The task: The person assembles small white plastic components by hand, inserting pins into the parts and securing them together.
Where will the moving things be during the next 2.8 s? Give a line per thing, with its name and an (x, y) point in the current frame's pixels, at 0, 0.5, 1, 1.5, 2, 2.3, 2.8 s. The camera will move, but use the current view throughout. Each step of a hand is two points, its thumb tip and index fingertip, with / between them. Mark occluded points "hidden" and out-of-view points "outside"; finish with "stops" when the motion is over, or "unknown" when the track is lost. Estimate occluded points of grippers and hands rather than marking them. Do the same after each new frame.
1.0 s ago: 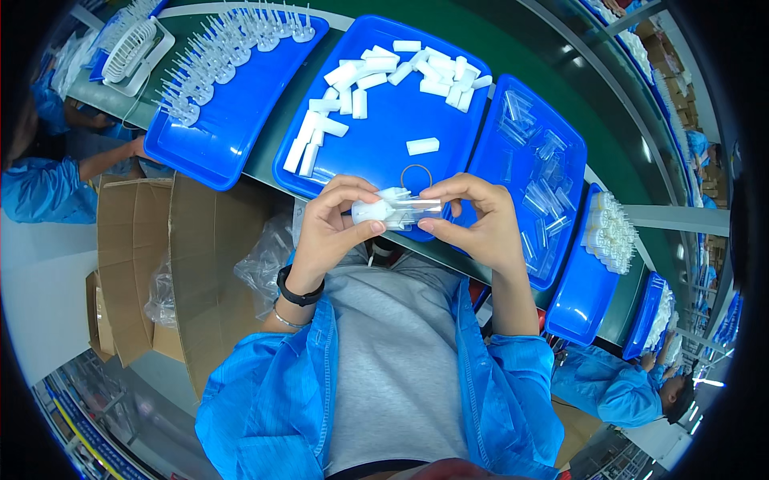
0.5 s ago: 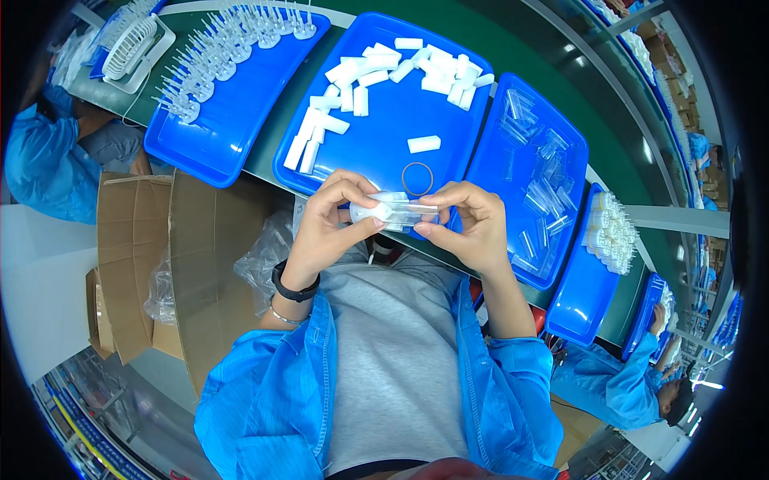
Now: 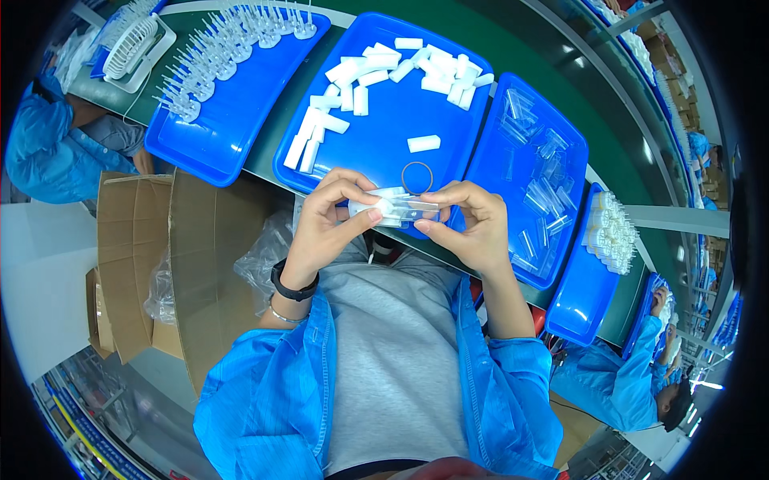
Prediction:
left hand: (380, 214)/(376, 204) (374, 213)/(372, 204) (378, 216)/(375, 203) (335, 191)/(354, 167) (340, 203)/(366, 188) (358, 199)/(374, 181) (356, 197)/(369, 170)
right hand: (417, 225)/(424, 200) (415, 222)/(418, 197) (413, 223)/(419, 197) (424, 214)/(426, 184) (397, 229)/(399, 201) (407, 223)/(407, 190) (456, 161)/(447, 127)

